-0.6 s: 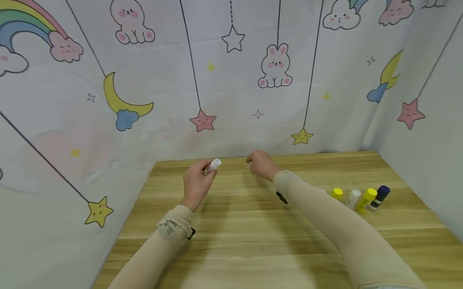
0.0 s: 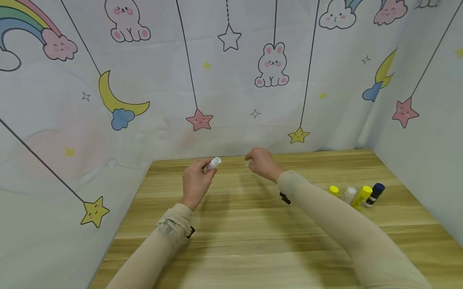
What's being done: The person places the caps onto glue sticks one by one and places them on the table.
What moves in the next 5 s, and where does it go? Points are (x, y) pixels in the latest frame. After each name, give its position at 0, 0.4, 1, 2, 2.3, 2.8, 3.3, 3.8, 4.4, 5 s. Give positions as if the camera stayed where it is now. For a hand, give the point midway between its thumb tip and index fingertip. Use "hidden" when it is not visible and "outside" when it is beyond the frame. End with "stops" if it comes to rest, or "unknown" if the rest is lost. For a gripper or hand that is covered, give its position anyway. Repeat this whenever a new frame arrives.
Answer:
white glue stick: (212, 165) (213, 165) (214, 167) (220, 169) (223, 170) (227, 171) (232, 172) stops
left hand: (212, 164) (213, 164) (214, 167) (219, 169) (222, 169) (227, 171) (231, 173) stops
right hand: (244, 161) (246, 159) (247, 159) (247, 158) (246, 158) (239, 162) (239, 164) (238, 165) stops

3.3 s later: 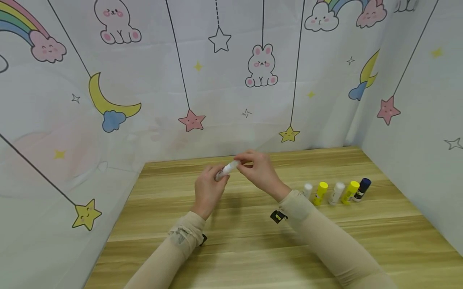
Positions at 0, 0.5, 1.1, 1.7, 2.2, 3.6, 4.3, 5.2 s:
white glue stick: (225, 170) (226, 171) (226, 172) (228, 172) (232, 178) (251, 178) (272, 185) (290, 195)
small translucent cap: (235, 164) (235, 165) (235, 167) (235, 168) (237, 174) (258, 170) (275, 175) (291, 185)
left hand: (224, 171) (225, 171) (225, 172) (226, 172) (229, 178) (232, 176) stops
right hand: (231, 162) (231, 164) (230, 165) (230, 166) (233, 171) (252, 169) (268, 175) (284, 184)

